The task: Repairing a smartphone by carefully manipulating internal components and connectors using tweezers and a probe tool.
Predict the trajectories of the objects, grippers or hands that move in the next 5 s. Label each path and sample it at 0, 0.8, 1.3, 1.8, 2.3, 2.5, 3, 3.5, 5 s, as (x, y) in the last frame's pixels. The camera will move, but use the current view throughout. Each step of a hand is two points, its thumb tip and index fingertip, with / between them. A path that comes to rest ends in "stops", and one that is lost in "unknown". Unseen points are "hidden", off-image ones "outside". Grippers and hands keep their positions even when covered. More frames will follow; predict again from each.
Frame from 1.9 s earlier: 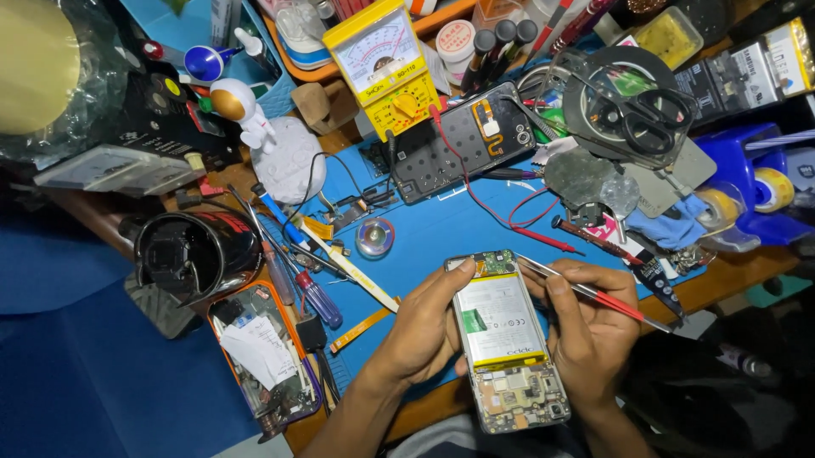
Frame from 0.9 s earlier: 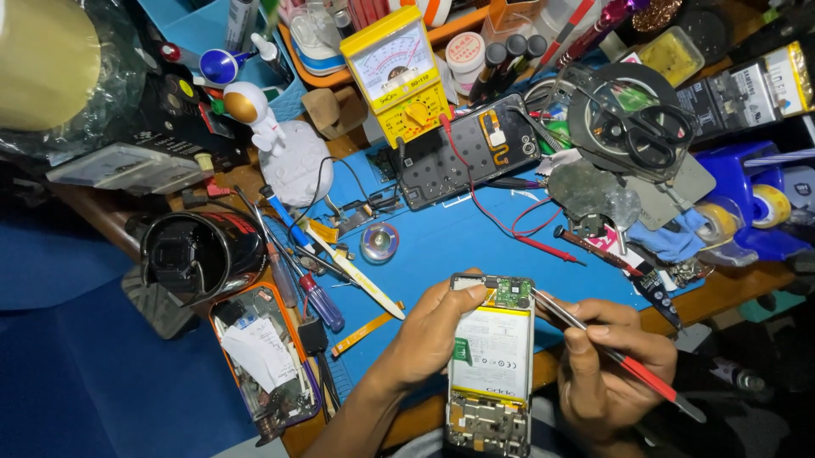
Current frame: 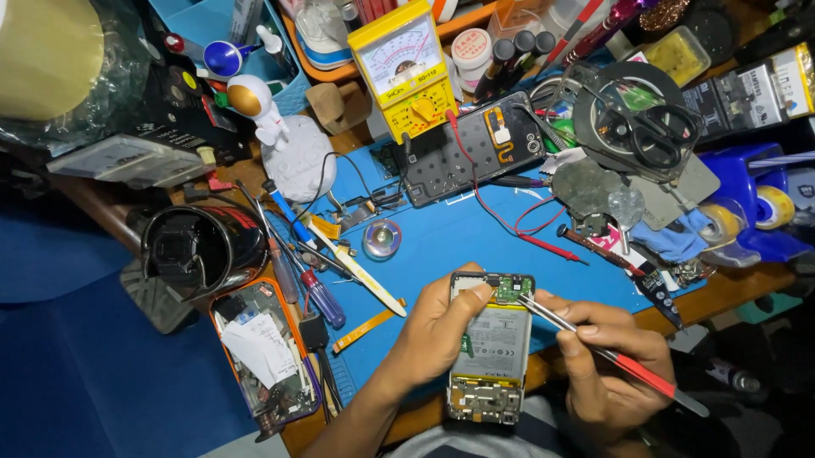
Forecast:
opened smartphone with exposed battery: (490, 347) (484, 367) stops
red-handled tweezers: (614, 356) (627, 361) (623, 358) (621, 360) (621, 365) (621, 361) (610, 337) (623, 358) (607, 345)
left hand: (485, 287)/(481, 310) (508, 321)/(500, 323) (508, 319)/(502, 318) (507, 325)/(496, 327) (508, 333)/(489, 331) (508, 331)/(491, 327) (503, 330)/(491, 326) (515, 331)/(492, 324) (505, 308)/(500, 320)
right hand: (565, 334)/(588, 331) (565, 349)/(579, 342) (578, 352)/(585, 340) (582, 359)/(589, 347) (575, 362)/(588, 352) (576, 357)/(587, 347) (569, 336)/(581, 330) (576, 353)/(587, 344) (566, 345)/(581, 339)

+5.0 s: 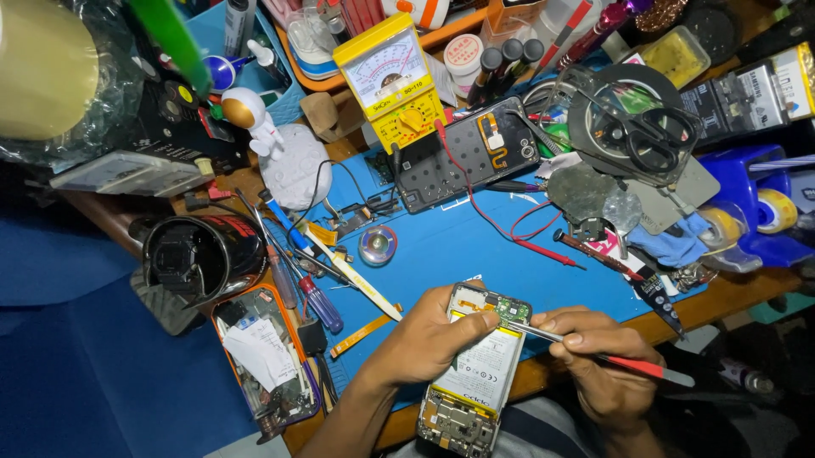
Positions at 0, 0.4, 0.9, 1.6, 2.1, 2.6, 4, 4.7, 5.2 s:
opened smartphone with exposed battery: (476, 369) (477, 370) (476, 370) (473, 370) (477, 368) (475, 371) (439, 317) (491, 336) (475, 323)
red-handled tweezers: (599, 354) (598, 354) (598, 353) (637, 353) (615, 375) (616, 349) (549, 280) stops
thin metal spudger: hidden hidden hidden hidden hidden hidden (523, 315) (528, 271) (536, 270)
left hand: (496, 315)/(492, 327) (497, 314)/(492, 325) (497, 313)/(488, 327) (495, 312)/(488, 325) (498, 310)/(489, 324) (496, 311)/(485, 327) (476, 322)/(442, 253) (523, 376)/(527, 288) (509, 362)/(525, 287)
right hand: (558, 352)/(572, 347) (559, 352)/(573, 346) (557, 348)/(571, 345) (583, 335)/(599, 329) (556, 340)/(565, 353) (578, 342)/(604, 336) (546, 290)/(539, 264) (544, 286)/(548, 279) (605, 272)/(591, 256)

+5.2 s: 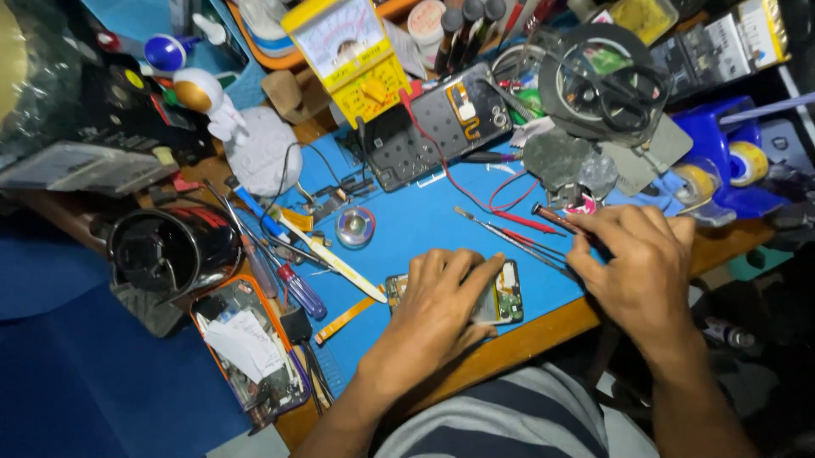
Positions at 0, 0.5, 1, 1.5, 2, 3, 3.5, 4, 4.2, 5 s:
dark red precision screwdriver: (570, 225) (564, 294) (548, 291) (546, 291) (528, 298) (523, 302) (536, 295) (532, 300) (536, 294) (545, 293)
left hand: (492, 333)/(503, 256) (486, 329)/(492, 254) (484, 327)/(491, 255) (483, 329)/(490, 257) (482, 327)/(489, 256) (482, 328)/(487, 256) (496, 324)/(489, 256) (500, 298)/(494, 263) stops
right hand: (581, 236)/(567, 220) (556, 304)/(606, 276) (547, 297)/(592, 282) (542, 299)/(580, 283) (521, 316)/(531, 317) (536, 313)/(549, 310) (547, 302)/(571, 275) (538, 312)/(558, 305) (546, 305)/(577, 294) (548, 304)/(584, 282)

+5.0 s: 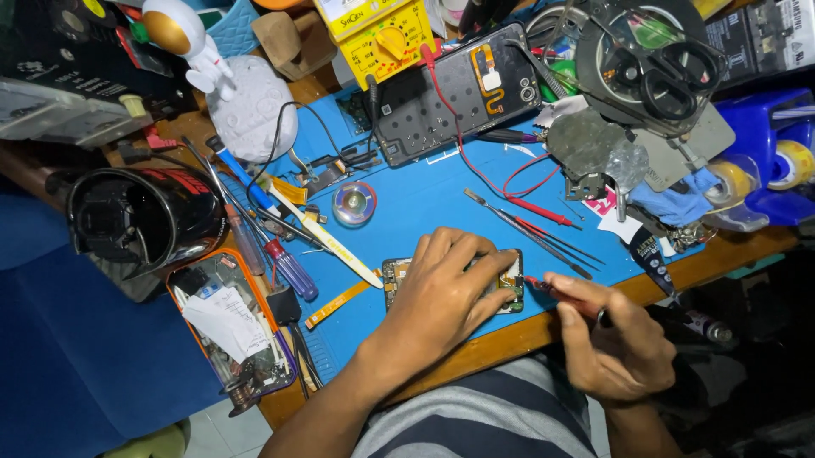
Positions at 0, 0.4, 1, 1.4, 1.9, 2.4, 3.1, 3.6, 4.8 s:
dark red precision screwdriver: (569, 298) (570, 293) (602, 288) (576, 293) (579, 294) (580, 303) (593, 300) (584, 311) (573, 307)
left hand: (514, 295)/(513, 260) (514, 295)/(513, 260) (518, 290)/(516, 265) (511, 287)/(512, 261) (513, 290)/(511, 263) (521, 289)/(519, 278) (438, 211)/(419, 178) (480, 341)/(493, 261) (477, 323)/(495, 250)
right hand: (564, 305)/(616, 290) (565, 305)/(616, 282) (602, 292)/(688, 260) (572, 301)/(636, 282) (574, 298)/(628, 285) (574, 311)/(659, 298) (585, 309)/(666, 286) (580, 322)/(647, 308) (572, 314)/(627, 309)

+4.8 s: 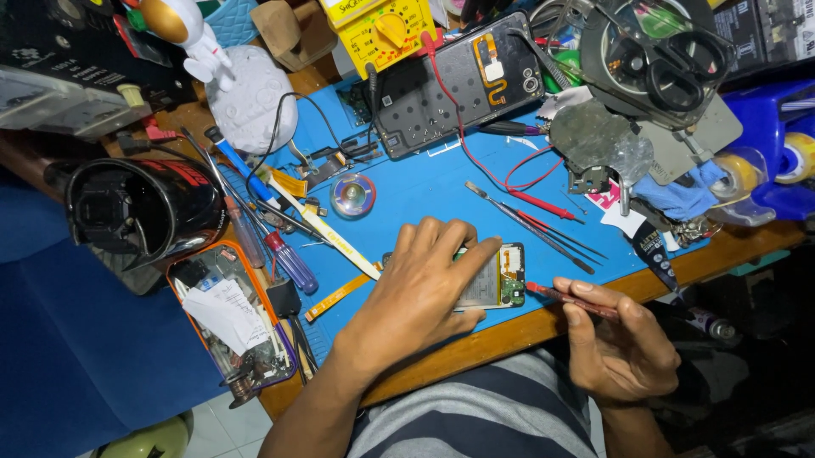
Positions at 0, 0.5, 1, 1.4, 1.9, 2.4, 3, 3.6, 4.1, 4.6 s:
dark red precision screwdriver: (576, 302) (574, 302) (572, 301) (563, 305) stops
right hand: (574, 309)/(630, 304) (572, 310)/(625, 307) (570, 309)/(622, 304) (556, 314)/(590, 319) (563, 331)/(589, 322) (554, 333)/(581, 329) (559, 311)/(598, 322) (574, 319)/(605, 312) (572, 321)/(600, 314) (558, 317)/(596, 320)

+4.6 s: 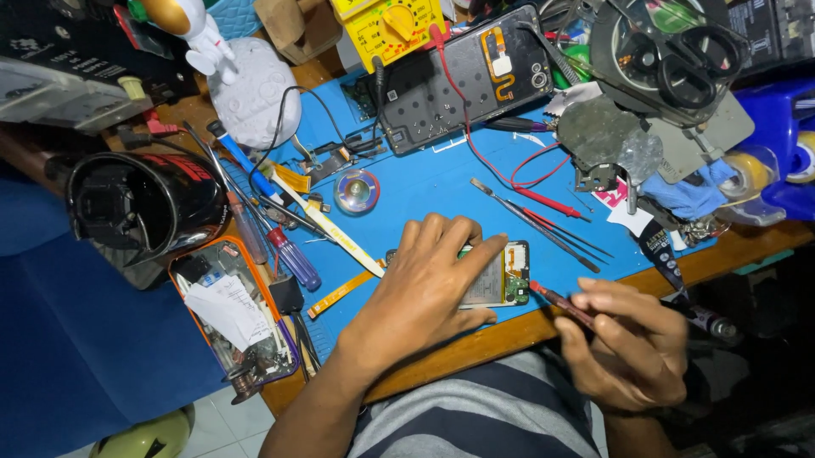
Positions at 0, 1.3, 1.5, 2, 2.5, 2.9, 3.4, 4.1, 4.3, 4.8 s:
opened smartphone with exposed battery: (458, 276) (458, 276) (458, 276) (461, 279) (461, 279) (461, 279) (461, 279) (461, 279) (458, 284) (459, 295)
red-handled tweezers: (558, 229) (558, 229) (558, 229) (558, 229) (558, 229) (558, 229) (558, 234) (516, 286) (509, 282) (546, 268)
dark red precision screwdriver: (569, 308) (581, 306) (591, 313) (627, 268) (594, 225) stops
left hand: (493, 321)/(503, 241) (511, 317)/(515, 253) (523, 309)/(519, 264) (476, 228)/(469, 221) (446, 208)/(432, 168) (374, 197)/(348, 179) (434, 227)/(430, 204) (407, 201)/(399, 196) (384, 202)/(373, 200) (369, 215)/(357, 210)
right hand: (563, 317)/(603, 320) (574, 313)/(632, 307) (590, 326)/(671, 322) (614, 268)/(697, 237) (588, 225)/(588, 207) (573, 235)/(574, 229) (566, 251)/(559, 227) (501, 335)/(491, 241) (501, 336)/(489, 252) (509, 282)/(501, 270)

